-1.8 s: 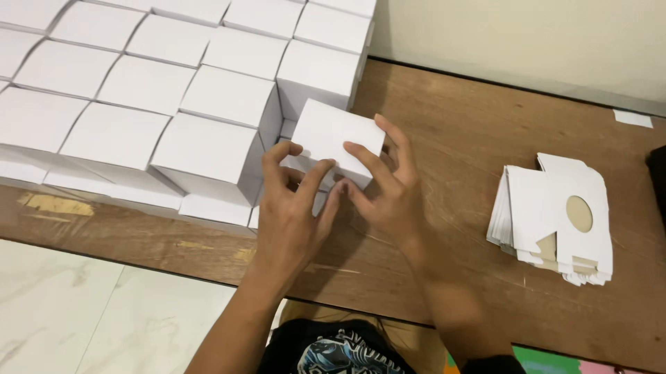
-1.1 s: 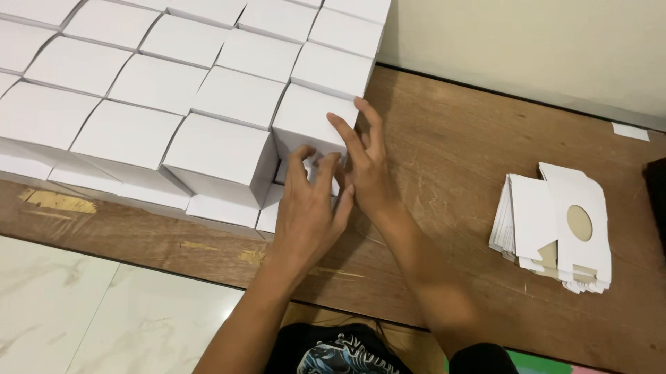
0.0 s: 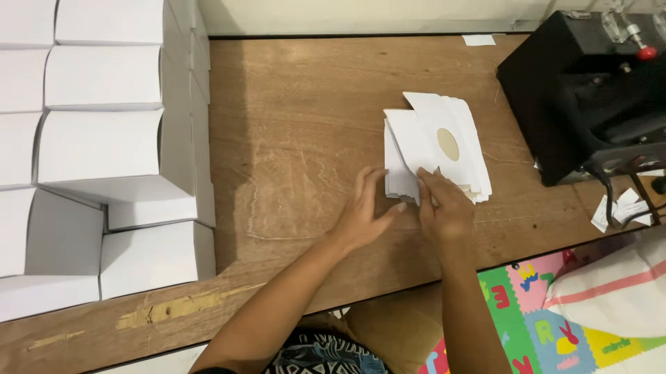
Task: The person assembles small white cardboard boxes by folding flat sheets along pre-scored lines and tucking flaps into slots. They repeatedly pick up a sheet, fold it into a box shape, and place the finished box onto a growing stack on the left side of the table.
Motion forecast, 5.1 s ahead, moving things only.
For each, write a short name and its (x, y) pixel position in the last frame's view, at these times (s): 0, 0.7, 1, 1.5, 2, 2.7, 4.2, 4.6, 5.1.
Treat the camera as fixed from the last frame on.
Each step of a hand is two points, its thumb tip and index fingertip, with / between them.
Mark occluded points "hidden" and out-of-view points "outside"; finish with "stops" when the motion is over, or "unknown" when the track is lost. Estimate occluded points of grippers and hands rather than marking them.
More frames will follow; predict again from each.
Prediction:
white box blank with oval window: (430, 145) (391, 154) (374, 174) (342, 180) (340, 183) (328, 220) (331, 222) (322, 226) (302, 197)
left hand: (403, 208)/(388, 171) (350, 178)/(356, 157) (349, 187)/(357, 166) (351, 192)/(327, 149) (304, 163)/(296, 165) (351, 196)/(354, 178) (337, 204)/(322, 178) (334, 254)/(310, 217) (332, 246)/(326, 216)
right hand: (420, 182)/(419, 173) (399, 174)/(426, 121) (372, 194)/(395, 121) (351, 175)/(378, 132) (380, 175)/(381, 183) (349, 190)/(361, 187) (343, 257)/(357, 225) (346, 227)/(349, 194) (354, 221)/(346, 205)

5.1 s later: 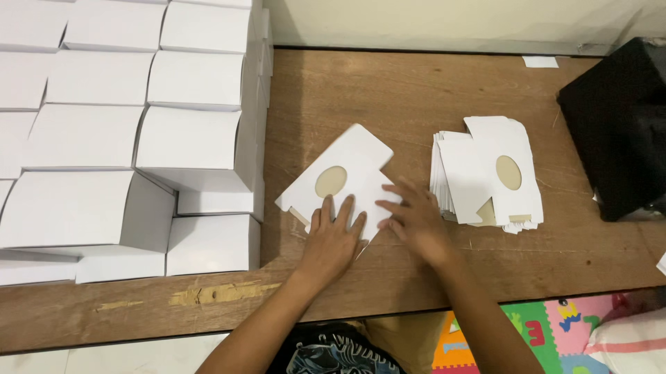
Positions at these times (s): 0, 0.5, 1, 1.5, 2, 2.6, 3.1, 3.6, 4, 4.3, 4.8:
white box blank with oval window: (343, 192) (341, 190) (342, 189) (347, 187) (391, 168) (351, 121) (397, 163) (429, 114) (422, 119) (426, 125) (423, 125)
left hand: (364, 243)/(361, 215) (374, 236)/(365, 208) (378, 235)/(367, 214) (379, 239)/(371, 218) (355, 223)/(326, 217) (373, 128)/(281, 92) (356, 174)/(378, 74) (382, 119)/(364, 52) (411, 158)/(384, 76) (414, 167)/(364, 95) (410, 175)/(357, 95)
right hand: (386, 223)/(379, 205) (371, 224)/(385, 175) (386, 199)/(395, 162) (384, 190)/(399, 166) (448, 161)/(449, 151) (391, 198)/(402, 161) (455, 177)/(459, 109) (444, 117)/(472, 82) (417, 161)/(464, 84) (458, 158)/(500, 94) (448, 165)/(475, 98)

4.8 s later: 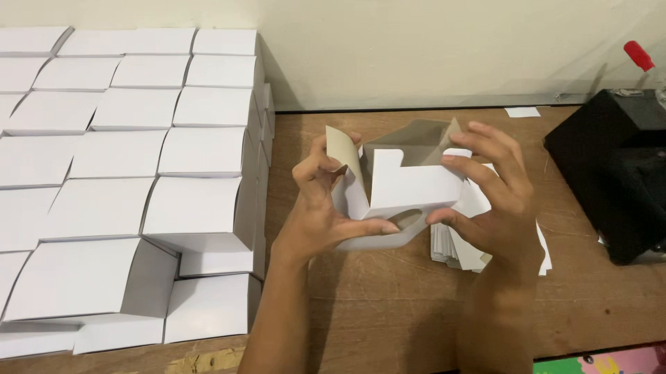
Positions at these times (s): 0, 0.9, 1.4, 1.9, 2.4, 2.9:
white box blank with oval window: (401, 187) (399, 165) (403, 162) (404, 162) (449, 131) (358, 127)
left hand: (393, 234)/(336, 166) (386, 194)/(379, 171) (380, 184)/(368, 197) (379, 180)/(380, 179) (438, 194)/(428, 184) (365, 162)/(363, 169)
right hand: (429, 221)/(447, 160) (419, 189)/(414, 186) (406, 182)/(412, 186) (397, 179)/(414, 159) (452, 167)/(450, 151) (378, 200)/(379, 172)

